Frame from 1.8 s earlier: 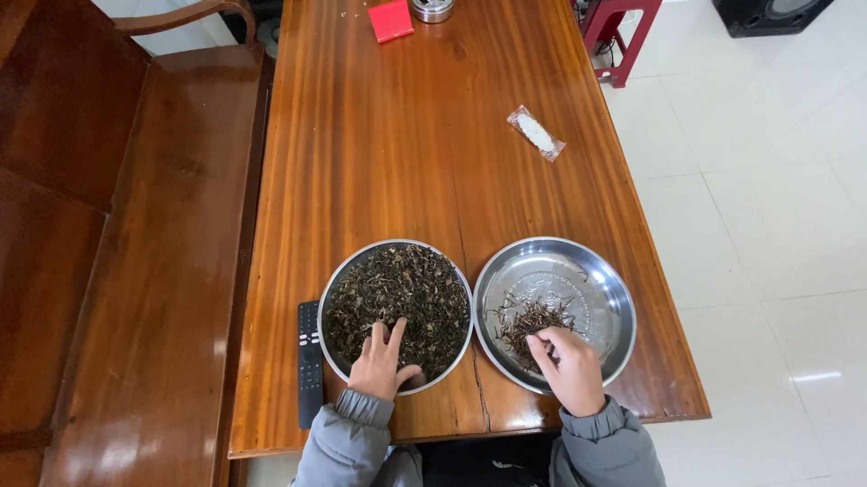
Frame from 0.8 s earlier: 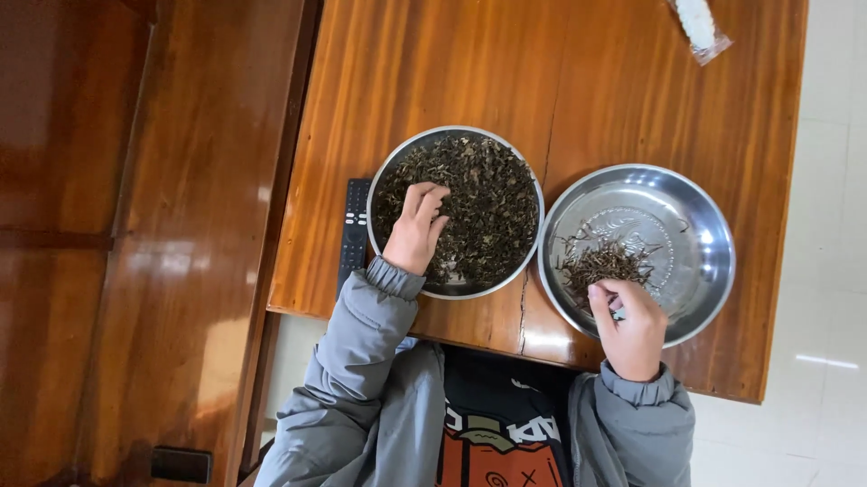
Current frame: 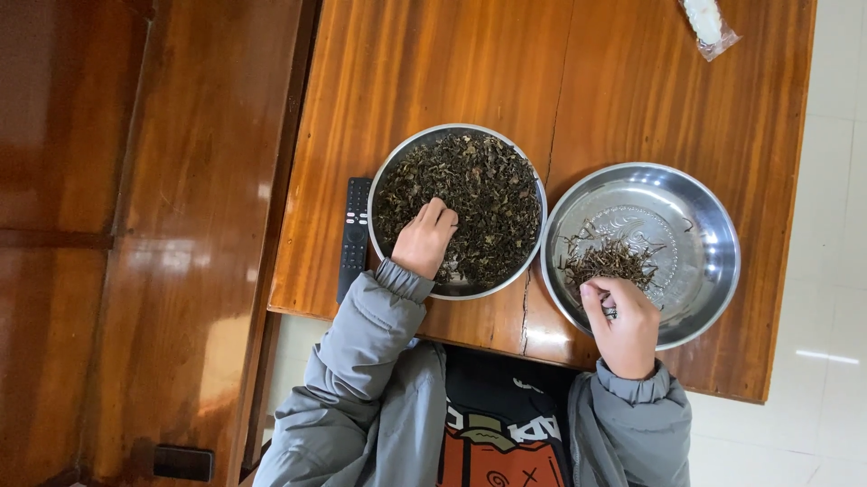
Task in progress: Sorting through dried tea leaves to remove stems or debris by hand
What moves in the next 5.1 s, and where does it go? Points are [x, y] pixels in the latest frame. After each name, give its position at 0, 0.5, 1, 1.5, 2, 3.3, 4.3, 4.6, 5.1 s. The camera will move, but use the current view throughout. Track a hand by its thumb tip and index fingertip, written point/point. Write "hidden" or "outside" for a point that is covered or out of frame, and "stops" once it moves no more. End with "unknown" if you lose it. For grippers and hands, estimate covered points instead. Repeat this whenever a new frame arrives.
dried tea stem: hidden hidden [464, 242] [530, 274] [569, 273] hidden hidden hidden hidden
dried tea stem: hidden hidden hidden hidden hidden hidden hidden [465, 222] [546, 277]
left hand: [456, 227]/[451, 225] [456, 228]/[449, 230] [464, 244]/[457, 245] [526, 273]/[520, 274] [501, 236]/[493, 239] [467, 211]/[467, 203] [463, 215]/[463, 214] [464, 224]/[465, 220] [532, 276]/[539, 277]
right hand: [588, 283]/[591, 287] [576, 286]/[579, 287] [540, 292]/[548, 288] [534, 280]/[537, 279] [572, 275]/[573, 276] [587, 275]/[588, 276] [574, 285]/[579, 280] [552, 284]/[557, 283] [545, 287]/[551, 281]

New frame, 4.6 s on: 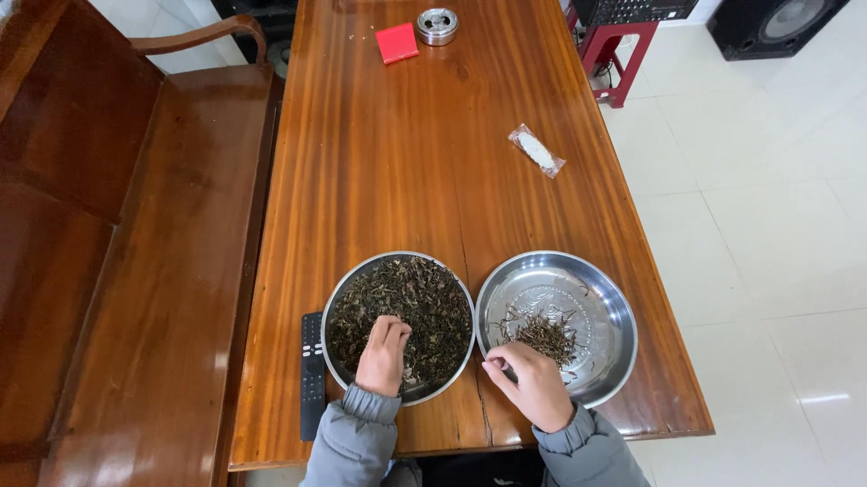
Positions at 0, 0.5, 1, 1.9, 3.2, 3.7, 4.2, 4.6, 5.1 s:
dried tea stem: [408, 331] [478, 358] [488, 360] [547, 332] hidden hidden hidden hidden hidden
left hand: [407, 333]/[407, 330] [469, 361]/[474, 360] [476, 370]/[488, 363] [428, 360]/[407, 320] [405, 344]/[402, 335] [407, 342]/[400, 337] [413, 339]/[411, 343] [411, 343]/[405, 343] [408, 334]/[396, 341]
right hand: [486, 364]/[491, 362] [479, 367]/[484, 361] [486, 365]/[486, 364] [546, 343]/[551, 329] [524, 347]/[526, 341] [523, 349]/[525, 343] [514, 354]/[514, 349] [508, 356]/[508, 350] [507, 358]/[507, 352]

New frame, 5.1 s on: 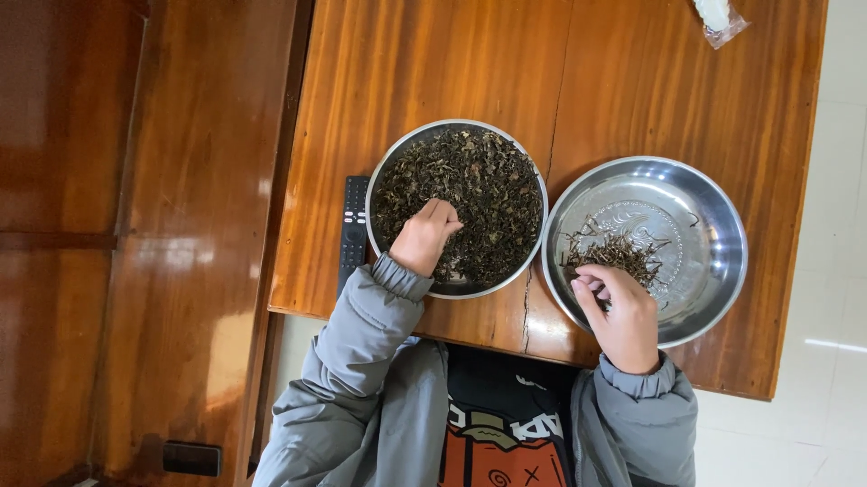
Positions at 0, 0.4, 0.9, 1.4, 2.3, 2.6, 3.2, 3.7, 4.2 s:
dried tea stem: hidden hidden hidden hidden [553, 276] [540, 278] [606, 272] hidden hidden
left hand: [463, 221]/[449, 226] [461, 221]/[460, 217] [459, 220]/[460, 214] [447, 218]/[456, 220] [534, 282]/[553, 276] [529, 270]/[533, 268] [454, 247]/[452, 226] [454, 230]/[453, 222] [452, 198]/[458, 187]
right hand: [577, 279]/[580, 273] [576, 279]/[579, 271] [575, 283]/[578, 268] [575, 284]/[579, 274] [545, 284]/[554, 279] [547, 282]/[551, 278] [607, 281]/[612, 268] [600, 284]/[604, 273] [593, 281]/[598, 275]

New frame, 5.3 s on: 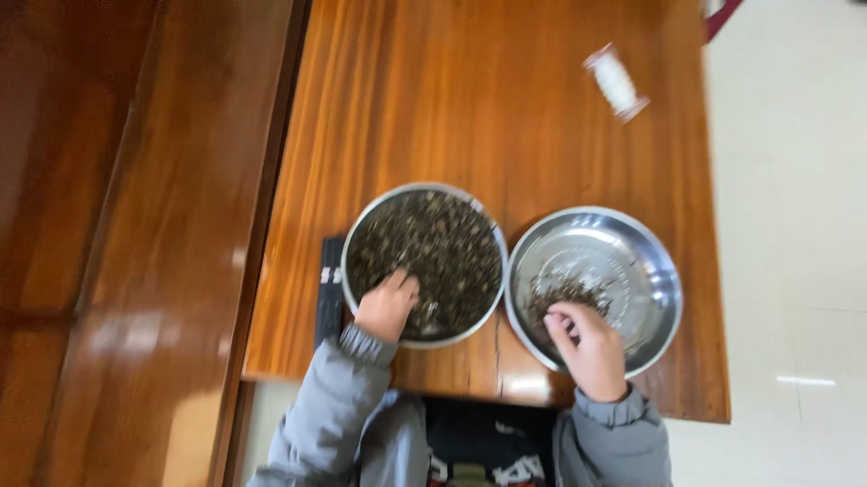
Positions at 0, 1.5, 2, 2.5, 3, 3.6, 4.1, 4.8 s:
dried tea stem: hidden hidden [454, 276] [547, 308] [567, 311] [577, 313] [593, 313] hidden
left hand: [417, 297]/[410, 293] [421, 283]/[421, 287] [448, 281]/[455, 275] [542, 310]/[538, 310] [555, 308]/[555, 305] [562, 315]/[563, 312] [577, 322]/[577, 301] [444, 283]/[440, 286]
right hand: [548, 315]/[550, 310] [538, 322]/[541, 314] [535, 327]/[538, 319] [539, 325]/[552, 306] [565, 322]/[573, 317] [582, 320]/[584, 315] [596, 320]/[599, 316] [553, 322]/[553, 315]

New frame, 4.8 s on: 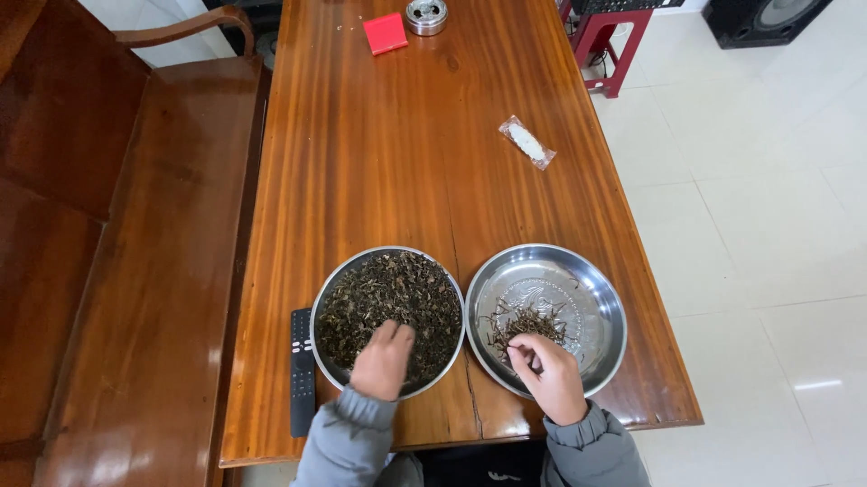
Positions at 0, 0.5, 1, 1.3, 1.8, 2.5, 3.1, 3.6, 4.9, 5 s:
left hand: [412, 336]/[409, 339] [411, 347]/[404, 323] [394, 329]/[393, 333] [382, 308]/[377, 303] [387, 321]/[382, 316] [375, 328]/[385, 309] [370, 332]/[380, 325] [403, 343]/[412, 330] [438, 344]/[437, 345] [426, 343]/[423, 341]
right hand: [512, 352]/[511, 345] [510, 353]/[509, 348] [511, 356]/[509, 352] [517, 359]/[516, 357] [520, 361]/[521, 360] [527, 341]/[525, 341] [506, 344]/[508, 338] [480, 361]/[481, 354] [525, 341]/[526, 340] [538, 336]/[541, 330]

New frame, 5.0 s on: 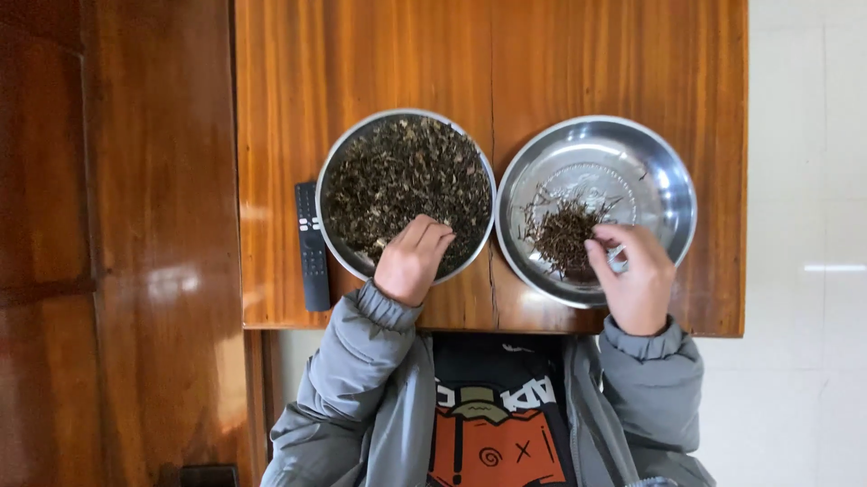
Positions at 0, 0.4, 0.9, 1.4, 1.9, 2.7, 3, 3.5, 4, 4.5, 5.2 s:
dried tea stem: [451, 234] [496, 266] [507, 280] [581, 259] hidden hidden hidden hidden hidden hidden hidden
left hand: [453, 233]/[449, 231] [488, 263]/[484, 266] [499, 273]/[496, 280] [472, 268]/[470, 267] [472, 258]/[471, 260] [426, 240]/[409, 202] [416, 228]/[410, 211] [424, 221]/[408, 209] [396, 209]/[414, 178] [400, 212]/[408, 190] [395, 196]/[402, 191]
right hand: [589, 237]/[595, 231] [507, 267]/[512, 264] [512, 280]/[515, 280] [580, 258]/[585, 257] [586, 254]/[593, 249] [565, 246]/[572, 235] [559, 245]/[567, 236] [559, 251]/[565, 241] [558, 249]/[563, 240] stops

